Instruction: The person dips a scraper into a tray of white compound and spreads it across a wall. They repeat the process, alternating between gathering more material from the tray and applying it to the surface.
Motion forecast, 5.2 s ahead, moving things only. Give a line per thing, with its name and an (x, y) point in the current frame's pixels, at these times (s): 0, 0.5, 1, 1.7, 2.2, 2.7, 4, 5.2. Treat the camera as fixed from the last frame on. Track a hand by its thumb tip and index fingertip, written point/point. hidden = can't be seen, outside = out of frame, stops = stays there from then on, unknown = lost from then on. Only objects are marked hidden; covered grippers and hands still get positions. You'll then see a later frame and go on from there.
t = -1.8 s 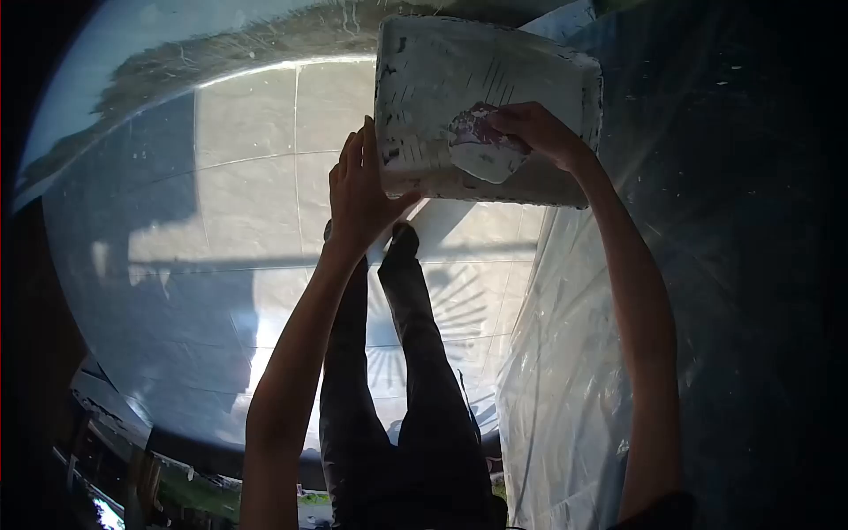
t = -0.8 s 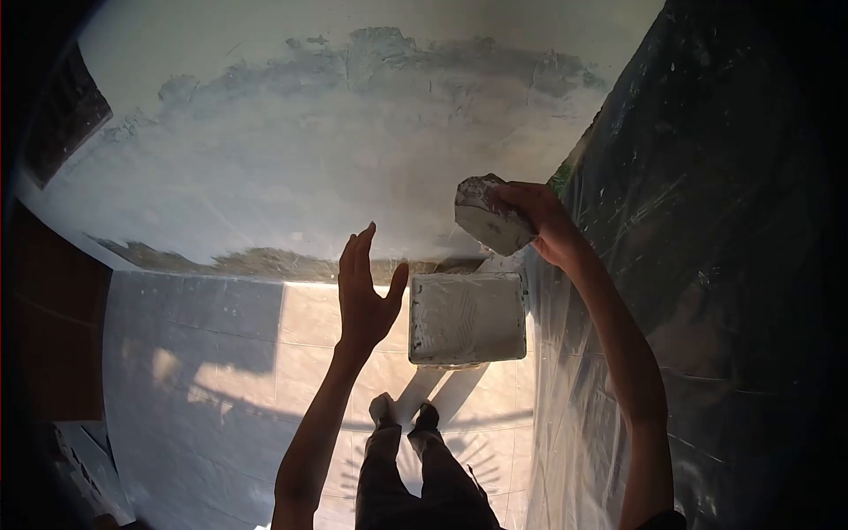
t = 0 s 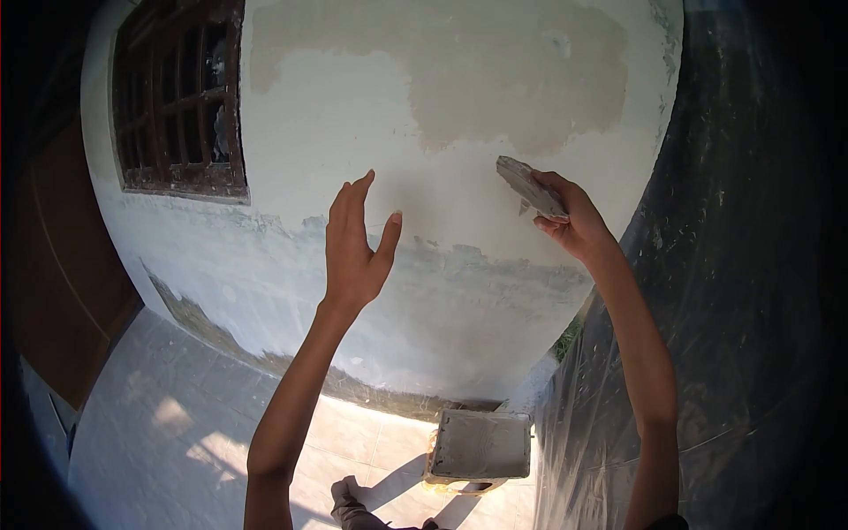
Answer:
red plastic scraper coated in white compound: (530, 188) (431, 81) (406, 43) (400, 104) (396, 65) (394, 111) (396, 91) (392, 177)
left hand: (395, 217)/(369, 176) (320, 144)/(309, 117) (337, 122)/(326, 96) (338, 126)/(328, 101) stops
right hand: (537, 172)/(534, 185) (442, 70)/(438, 87) (405, 37)/(424, 39) (416, 112)/(396, 98) (417, 77)/(394, 61) (413, 122)/(391, 106) (417, 106)/(392, 86) (408, 188)/(393, 166)

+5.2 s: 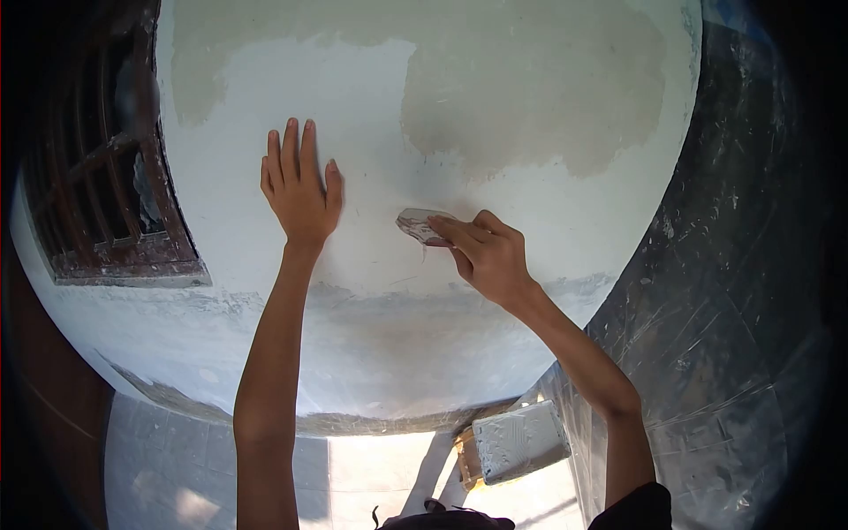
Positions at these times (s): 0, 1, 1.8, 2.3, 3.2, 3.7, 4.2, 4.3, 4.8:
red plastic scraper coated in white compound: (429, 227) (535, 101) (421, 97) (547, 84) (453, 118) (474, 100) (558, 104) (491, 96) (558, 89)
right hand: (451, 237)/(435, 214) (549, 92)/(545, 116) (430, 83)/(463, 103) (565, 74)/(558, 102) (466, 107)/(492, 134) (491, 92)/(498, 124) (567, 95)/(556, 122) (506, 88)/(511, 117) (565, 79)/(557, 107)

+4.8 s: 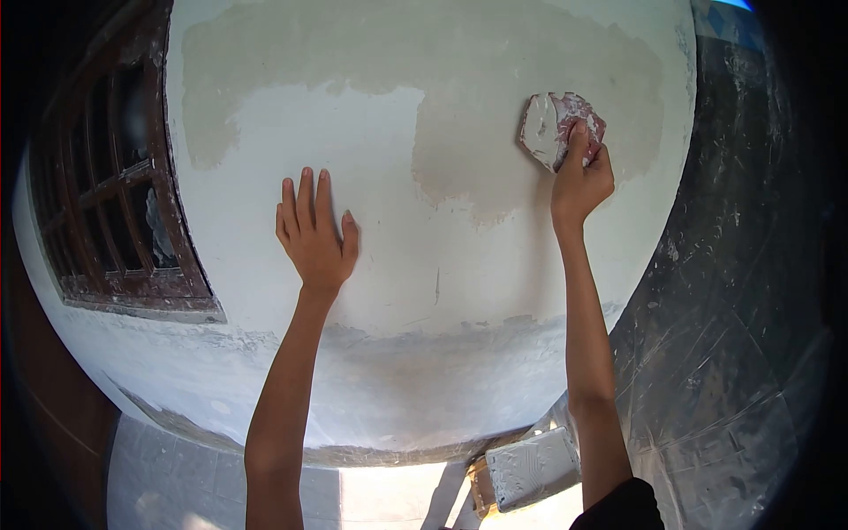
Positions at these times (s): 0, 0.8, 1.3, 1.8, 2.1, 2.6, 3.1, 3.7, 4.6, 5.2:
red plastic scraper coated in white compound: (562, 130) (454, 126) (534, 133) (571, 144) (476, 180) (578, 147) (580, 161) (539, 130) (585, 133) (591, 134)
right hand: (569, 120)/(562, 147) (475, 116)/(493, 141) (551, 126)/(543, 150) (584, 136)/(577, 165) (492, 169)/(511, 193) (591, 142)/(578, 164) (594, 154)/(589, 179) (554, 121)/(557, 149) (590, 123)/(582, 148) (599, 127)/(593, 155)

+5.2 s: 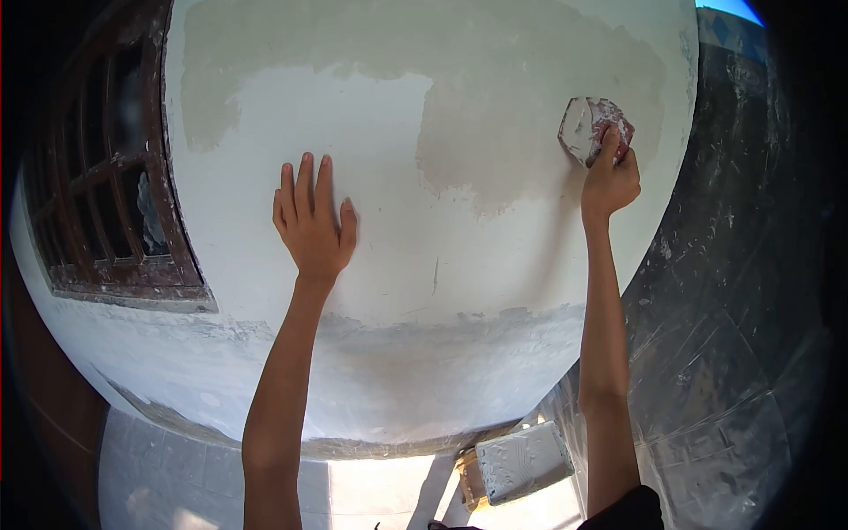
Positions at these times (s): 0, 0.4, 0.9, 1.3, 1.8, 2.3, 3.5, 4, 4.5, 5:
red plastic scraper coated in white compound: (594, 131) (463, 152) (514, 133) (569, 135) (511, 121) (491, 115) (477, 137) (602, 203) (599, 372) (559, 434)
left hand: (341, 201)/(325, 159) (340, 201)/(325, 160) (337, 201)/(323, 160) (336, 200)/(323, 158) (334, 199)/(323, 158) (341, 196)/(325, 156) (345, 197)/(329, 158) (367, 272)/(352, 230) (501, 415)/(493, 394) (504, 478)/(492, 464)
right hand: (603, 124)/(595, 151) (473, 142)/(501, 170) (535, 125)/(540, 159) (578, 128)/(578, 157) (526, 111)/(537, 138) (513, 103)/(517, 127) (496, 122)/(508, 152) (620, 193)/(612, 219) (616, 357)/(609, 368) (564, 432)/(565, 431)

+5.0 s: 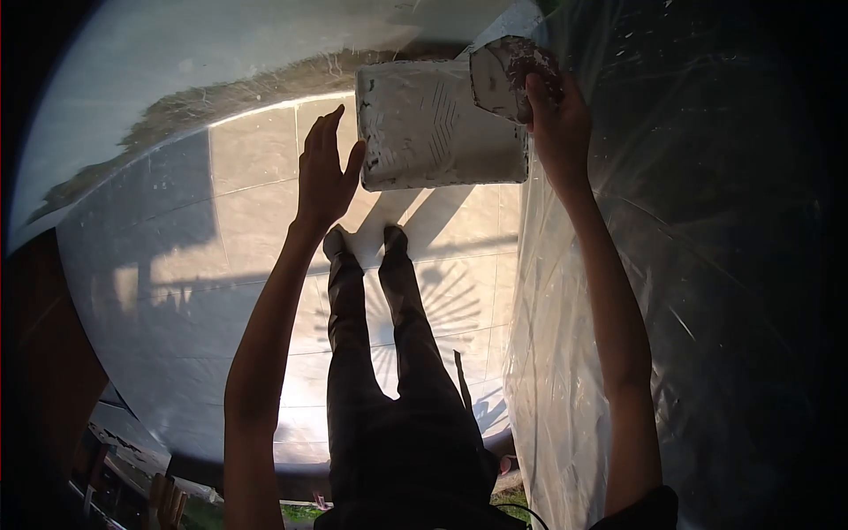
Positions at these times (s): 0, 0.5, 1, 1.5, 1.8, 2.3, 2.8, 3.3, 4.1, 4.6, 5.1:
red plastic scraper coated in white compound: (511, 79) (477, 134) (472, 138) (441, 145) (424, 170) (423, 160) (431, 161) (437, 150) (488, 10) hidden hidden
left hand: (362, 143)/(340, 106) (396, 190)/(356, 143) (395, 191)/(356, 143) (394, 191)/(355, 144) (395, 191)/(356, 145) (395, 192)/(357, 145) (398, 193)/(357, 145) (393, 194)/(356, 147) (304, 87)/(250, 41) unknown
right hand: (527, 77)/(531, 81) (477, 130)/(490, 128) (470, 136)/(480, 136) (446, 155)/(449, 148) (431, 175)/(431, 170) (425, 151)/(423, 142) (424, 145)/(421, 138) (432, 133)/(434, 131) outside unknown

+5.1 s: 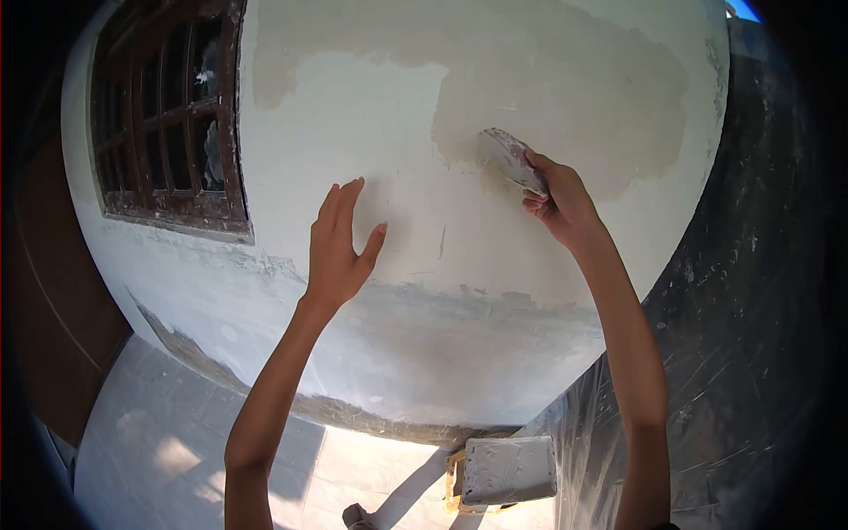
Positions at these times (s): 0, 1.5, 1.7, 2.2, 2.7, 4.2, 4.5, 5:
red plastic scraper coated in white compound: (513, 162) (406, 167) (410, 138) (395, 127) (393, 71) (426, 140) (420, 120) (415, 152)
left hand: (380, 226)/(360, 182) (343, 159)/(336, 128) (340, 157)/(335, 127) stops
right hand: (526, 149)/(523, 166) (424, 174)/(404, 157) (434, 151)/(407, 127) (411, 143)/(391, 125) (413, 92)/(394, 72) (445, 161)/(422, 140) (447, 137)/(416, 113) (433, 169)/(411, 144)

